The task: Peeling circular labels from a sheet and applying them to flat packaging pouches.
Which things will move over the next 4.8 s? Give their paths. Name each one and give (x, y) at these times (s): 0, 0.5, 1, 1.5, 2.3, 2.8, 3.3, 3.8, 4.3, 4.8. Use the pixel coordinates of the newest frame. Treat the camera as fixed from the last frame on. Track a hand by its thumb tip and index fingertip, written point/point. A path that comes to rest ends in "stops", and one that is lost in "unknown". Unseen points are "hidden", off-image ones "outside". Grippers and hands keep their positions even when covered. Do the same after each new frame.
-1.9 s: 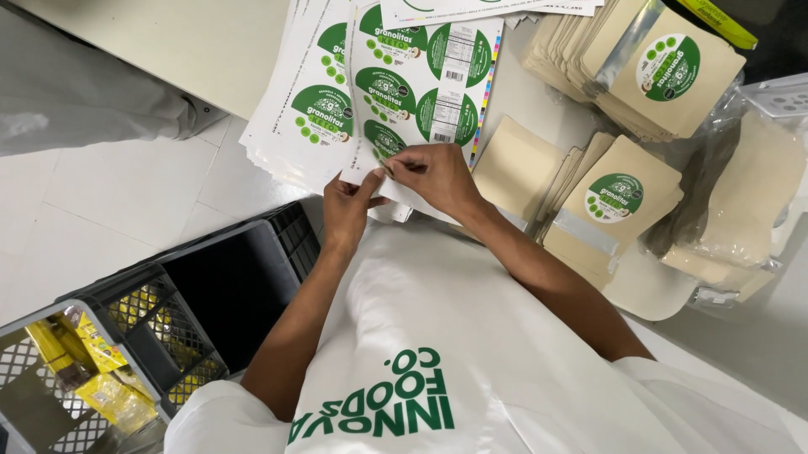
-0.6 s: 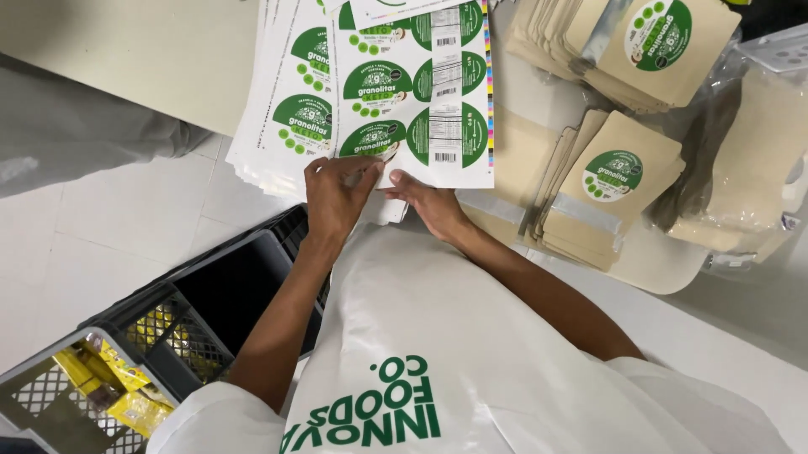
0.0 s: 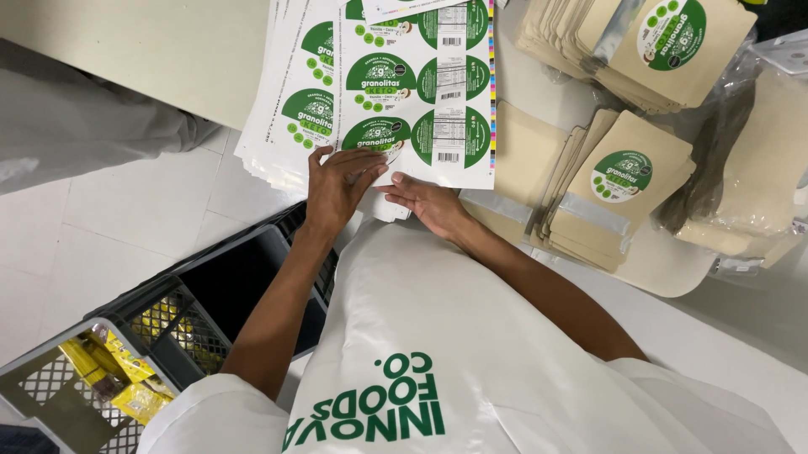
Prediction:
printed label sheet: (417, 88) (416, 90) (401, 88) (394, 86) (402, 78) stops
round granolitas front label: (375, 145) (374, 150) (360, 142) (261, 83) (530, 161) (531, 156) (543, 140) (647, 176) stops
kraft pouch with window strip: (520, 173) (520, 173) (520, 173) (520, 173) (520, 173) (522, 167) (535, 152) (637, 191) (632, 185) hidden
stack of labeled kraft pouches: (612, 189) (612, 189) (612, 189) (612, 189) (612, 189) (612, 189) (612, 189) (608, 191) (609, 186) (623, 162)
left hand: (384, 169)/(387, 161) (379, 167)/(384, 163) (360, 152)/(360, 151) (233, 105)/(244, 111) (510, 142)/(504, 143) (514, 140)/(504, 123) (538, 114)/(526, 104) (622, 186)/(584, 154) (627, 189)/(588, 154) (618, 173)/(607, 69)
right hand: (396, 177)/(386, 183) (394, 179)/(384, 186) (373, 221)/(363, 222) (390, 207)/(392, 165) (550, 165)/(541, 171) (541, 157)/(540, 177) (551, 160)/(593, 146) (665, 206)/(681, 212) (653, 189)/(648, 200) (665, 201)/(680, 182)

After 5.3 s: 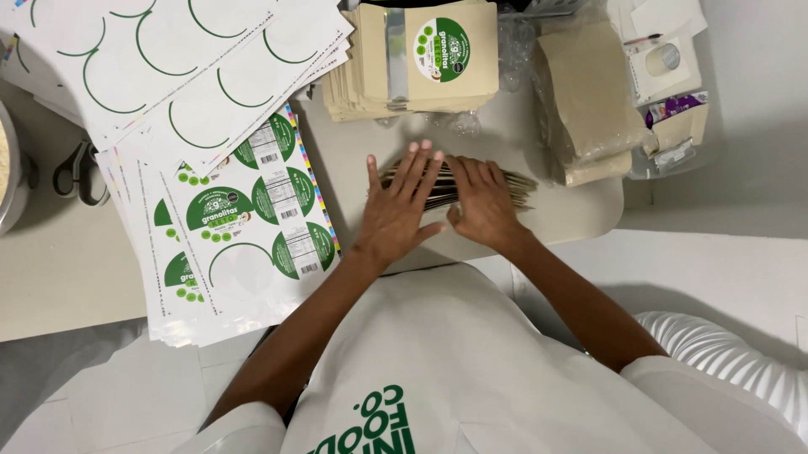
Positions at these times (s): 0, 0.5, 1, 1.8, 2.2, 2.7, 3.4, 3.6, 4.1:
stack of labeled kraft pouches: (454, 185) (450, 185) (450, 195) (446, 29) (448, 37) stops
bundle of blank kraft pouches: (590, 93) (590, 93) (590, 93) (590, 93) (598, 89) (581, 93) (473, 218) (433, 220) (425, 218)
clear plastic wrapper: (590, 93) (590, 93) (590, 93) (590, 93) (598, 89) (581, 93) (473, 218) (433, 220) (425, 218)
left hand: (447, 222)/(442, 155) (411, 217)/(387, 137) (411, 210)/(408, 156) (371, 244)/(347, 212) (408, 235)/(387, 204) (434, 237)/(416, 203) (442, 251)/(455, 206) (420, 238)/(421, 204) (418, 228)/(413, 215)
right hand: (455, 204)/(446, 158) (501, 208)/(509, 161) (444, 204)/(440, 181) (451, 63)/(442, 80) (547, 86)/(590, 61) (584, 102)/(618, 101) (483, 201)/(473, 177) (436, 213)/(423, 185) (426, 226)/(422, 226)

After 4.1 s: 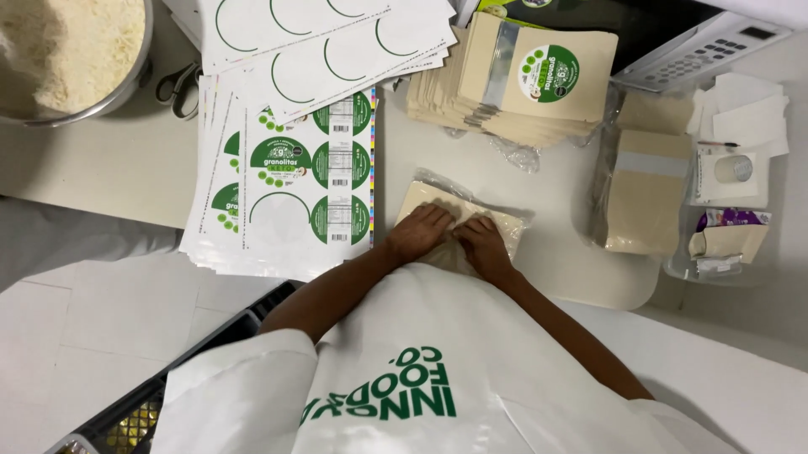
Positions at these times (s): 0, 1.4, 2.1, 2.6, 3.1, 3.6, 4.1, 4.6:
bundle of blank kraft pouches: (457, 231) (468, 235) (471, 238) (464, 238) (469, 243) (476, 251) (479, 215) (484, 208)
clear plastic wrapper: (457, 231) (468, 235) (484, 242) (486, 241) (488, 243) (488, 252) (479, 217) (464, 198)
left hand: (449, 234)/(449, 221) (418, 219)/(404, 216) (421, 206)/(418, 181) (419, 211)/(419, 212) (432, 205)/(420, 222) (447, 221)/(429, 227) (448, 193)/(433, 201) (433, 183)/(424, 195)
right hand: (457, 237)/(453, 235) (482, 248)/(497, 253) (447, 229)/(462, 202) (440, 256)/(447, 209) (443, 257)/(451, 227) (443, 257)/(446, 228) (484, 229)/(510, 194) (497, 232)/(516, 200)

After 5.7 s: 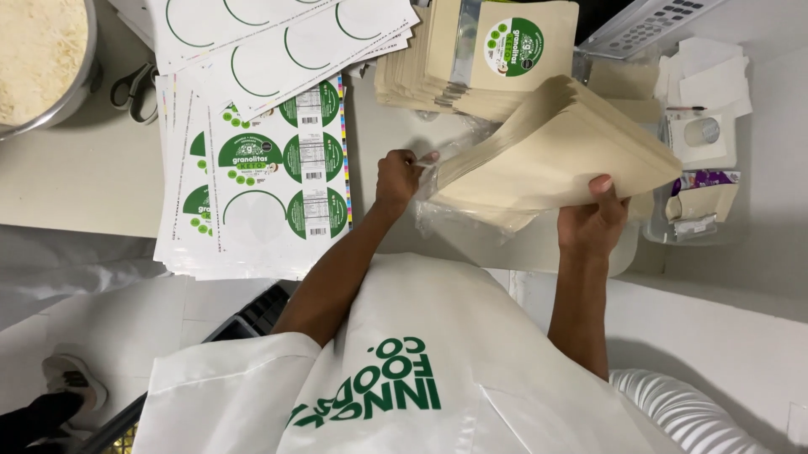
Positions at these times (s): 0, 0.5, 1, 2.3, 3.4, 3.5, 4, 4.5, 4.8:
bundle of blank kraft pouches: (555, 154) (567, 115) (542, 135) (558, 148) (427, 177) stops
clear plastic wrapper: (461, 192) (460, 165) (441, 176) (445, 226) (404, 181) (437, 188) (584, 74) (584, 50) (570, 11)
pile of empty backing sheets: (278, 38) (278, 38) (278, 38) (278, 38) (278, 38) (278, 38) (278, 38) outside outside
left hand: (424, 164)/(420, 167) (411, 153)/(395, 147) (413, 181)/(414, 196) (415, 204)/(417, 227) (390, 170)/(402, 157) (437, 170)/(452, 156) (376, 150)/(357, 126) (320, 48)/(342, 2) (278, 28)/outside
right hand: (605, 161)/(631, 134) (635, 117)/(635, 97) (625, 136)/(598, 122) (629, 158)/(597, 141) (439, 174)/(428, 144) (440, 195)/(440, 159) (580, 89)/(581, 79) (586, 79)/(600, 52) (522, 70)/(514, 67)

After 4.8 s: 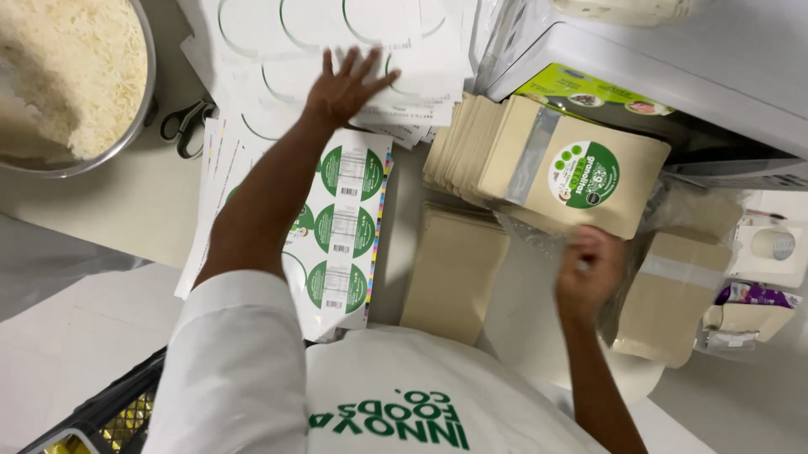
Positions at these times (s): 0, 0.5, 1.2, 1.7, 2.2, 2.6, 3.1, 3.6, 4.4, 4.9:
printed label sheet: (313, 227) (315, 229) (337, 251) (351, 269) (370, 255) (422, 261) (391, 294) (383, 299) (386, 285) (378, 273)
pile of empty backing sheets: (335, 50) (330, 80) stops
round nutrition label: (345, 231) (345, 231) (368, 247) (382, 271) (370, 264) outside outside stops
round nutrition label: (352, 172) (352, 172) (352, 172) (352, 172) (352, 172) (352, 172) (352, 172) (442, 223) (433, 216) (419, 200)
left hand: (337, 100)/(397, 70) (337, 225)/(328, 197) (359, 299)/(365, 288) (369, 318)/(374, 312) (328, 277)/(334, 273) outside (419, 317)/(427, 312) (389, 311)/(399, 300) (377, 276)/(385, 270) (362, 252)/(365, 250)
right hand: (583, 239)/(576, 234) (368, 259)/(378, 257) (363, 294)/(362, 283) (369, 318)/(367, 308) (405, 315)/(404, 303) (460, 268)/(469, 249) (411, 322)/(420, 315) (390, 315)/(391, 316) (391, 289)/(392, 290) (386, 286)/(388, 286)

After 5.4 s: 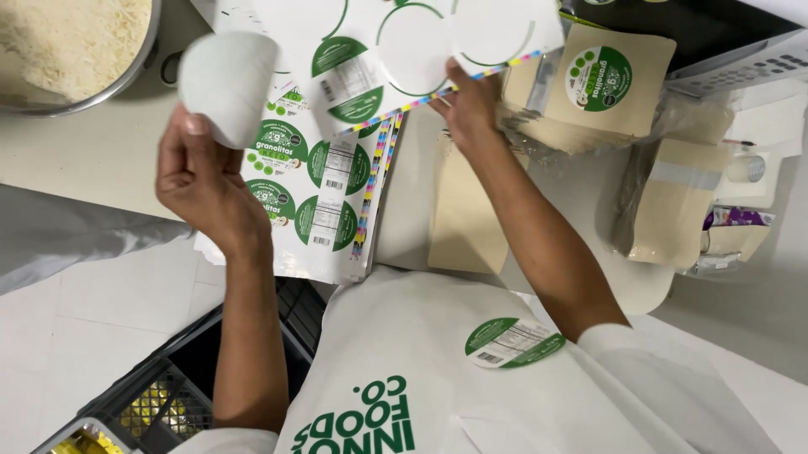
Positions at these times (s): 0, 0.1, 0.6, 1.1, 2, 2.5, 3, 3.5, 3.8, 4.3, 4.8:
printed label sheet: (410, 19) (385, 23) (366, 42) stops
round nutrition label: (513, 343) (513, 343) (513, 343) (513, 343) (513, 343) (564, 327) (572, 311) (492, 208) (485, 199) (482, 202) (563, 214)
round nutrition label: (229, 86) (269, 105) (485, 215) (486, 199) (499, 207) (565, 220) (565, 220) (565, 220) (565, 220) (565, 220) hidden
plain kraft pouch: hidden hidden (480, 208) (480, 208) (501, 215) (566, 231) (566, 229) (566, 229) (566, 229) (566, 229) hidden
plain kraft pouch: hidden hidden hidden hidden hidden (505, 201) (505, 201) (505, 201) (505, 201) (498, 214) (566, 224)
left hand: (193, 126)/(187, 107) (230, 134)/(223, 122) (475, 220)/(455, 181) (470, 184)/(464, 186) (494, 185)/(492, 148) (531, 261)/(535, 254) (558, 274)/(553, 265) (477, 184)/(472, 188) (472, 178)/(470, 172) (460, 170)/(466, 161) (378, 230)/(347, 182)
right hand: (447, 64)/(466, 57) (429, 63)/(427, 63) (504, 205)/(495, 219) (507, 185)/(509, 205) (525, 224)/(534, 223) (573, 216)/(556, 222) (571, 207)/(537, 224) (517, 191)/(518, 206) (505, 183)/(511, 187) (478, 233)/(486, 212) (594, 233)/(603, 231)

